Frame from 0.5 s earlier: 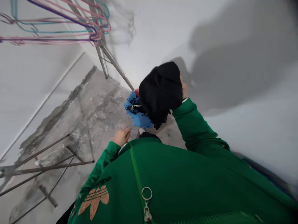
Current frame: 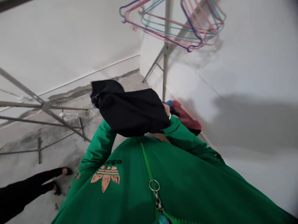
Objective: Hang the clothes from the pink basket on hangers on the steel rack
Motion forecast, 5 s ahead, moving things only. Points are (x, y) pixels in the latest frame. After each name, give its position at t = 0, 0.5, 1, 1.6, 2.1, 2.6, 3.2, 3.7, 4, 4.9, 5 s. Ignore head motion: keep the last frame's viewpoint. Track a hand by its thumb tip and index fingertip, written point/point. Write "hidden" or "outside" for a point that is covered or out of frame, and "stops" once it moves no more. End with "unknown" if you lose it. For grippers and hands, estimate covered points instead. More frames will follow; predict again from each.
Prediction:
black top with metal buttons: (168, 103) (109, 100) (131, 104) (141, 110) (114, 120) (118, 124) (115, 110) (121, 113) (130, 117) (125, 102) (125, 104)
purple hanger: (161, 25) (161, 25) (161, 25) (161, 25) (161, 25) (151, 14) (156, 107) (117, 125) (131, 117) (137, 94) (137, 95)

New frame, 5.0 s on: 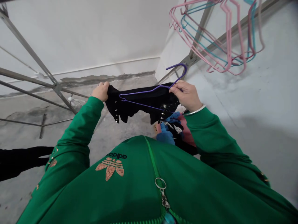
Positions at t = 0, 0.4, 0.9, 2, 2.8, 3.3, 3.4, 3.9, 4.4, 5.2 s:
black top with metal buttons: (140, 102) (142, 104) (151, 98) (158, 106) (151, 104) (139, 110) (136, 111) (132, 115) (118, 114) (35, 100)
purple hanger: (151, 96) (152, 98) (154, 96) (151, 85) (153, 84) (137, 91) (135, 93) (134, 95) (124, 93) (3, 55)
left hand: (108, 93)/(109, 86) (116, 90)/(116, 90) (130, 92)/(130, 89) (124, 84)/(127, 84) (118, 85)/(119, 81) (108, 90)/(110, 77) (110, 96)/(111, 83) (117, 96)/(117, 94) (95, 93)/(92, 91) (64, 121)/(65, 118)
right hand: (171, 88)/(170, 92) (173, 89)/(172, 93) (169, 90)/(167, 95) (182, 98)/(180, 92) (180, 79)/(174, 69) (143, 86)/(145, 92) (140, 87)/(143, 95) (137, 88)/(143, 96) (154, 105)/(150, 103) (39, 79)/(44, 84)

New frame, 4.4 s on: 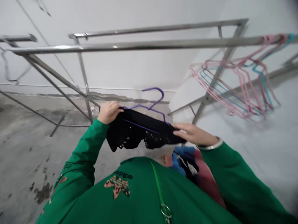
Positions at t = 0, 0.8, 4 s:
black top with metal buttons: (142, 129) (98, 107) (82, 95)
purple hanger: (145, 114) (59, 67) hidden
black top with white lace collar: (189, 165) hidden (243, 174)
left hand: (123, 108)/(120, 106) (89, 124)/(91, 121) (170, 158)/(169, 160)
right hand: (172, 131)/(167, 128) (90, 91)/(91, 94) (294, 176)/(276, 172)

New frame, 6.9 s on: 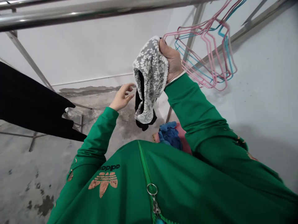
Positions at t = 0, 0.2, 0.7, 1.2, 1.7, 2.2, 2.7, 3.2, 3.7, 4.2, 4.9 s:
black top with white lace collar: (148, 84) (148, 85) (141, 97) (128, 101) (125, 93) (134, 109) (132, 127) (121, 122) (116, 119) (115, 116) (127, 106)
pink hanger: (193, 56) (193, 56) (193, 56) (193, 56) (193, 56) (193, 56) (193, 56) (191, 42) (189, 42) (163, 100) (158, 72)
left hand: (137, 96)/(136, 87) (144, 92)/(141, 82) (146, 67)/(149, 56) (128, 51)/(131, 46) (99, 66)/(104, 54) (112, 98)/(112, 94) (129, 104)/(128, 103) (118, 100)/(117, 98) (96, 85)/(93, 83) (100, 83)/(99, 83) (105, 89)/(107, 84)
right hand: (157, 39)/(153, 46) (158, 40)/(151, 49) (143, 47)/(139, 60) (121, 88)/(128, 84) (143, 80)/(140, 80) (141, 77)/(136, 76) (192, 51)/(202, 41) (206, 51)/(210, 45) (209, 40)/(208, 40) (168, 100)/(166, 98) (148, 92)/(149, 83)

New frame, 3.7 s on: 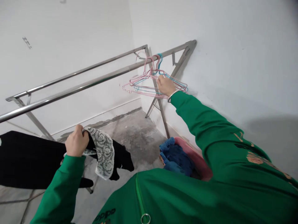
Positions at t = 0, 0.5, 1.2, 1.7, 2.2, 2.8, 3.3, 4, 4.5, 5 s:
black top with white lace collar: (106, 154) (107, 151) (117, 138) (119, 148) (112, 151) (118, 141) (117, 149) (116, 148) (118, 150) (118, 156)
pink hanger: (145, 85) (141, 128) (134, 106) (136, 130) (120, 148) (119, 126) (113, 131) (106, 131) (106, 140) (106, 141)
left hand: (85, 131)/(84, 129) (90, 127)/(89, 127) (96, 130)/(96, 126) (103, 132)/(103, 132) (108, 135)/(109, 137) (107, 128)/(107, 129) (98, 137)/(98, 138) (95, 137)/(98, 138) (100, 139)/(99, 141) (103, 140)/(102, 141)
right hand: (158, 81)/(158, 80) (145, 126)/(144, 124) (133, 122)/(131, 115) (135, 125)/(133, 125) (125, 144)/(123, 146) (122, 130)/(120, 129) (136, 138)/(135, 136) (134, 129)/(132, 120) (139, 134)/(133, 126) (129, 136)/(128, 136)

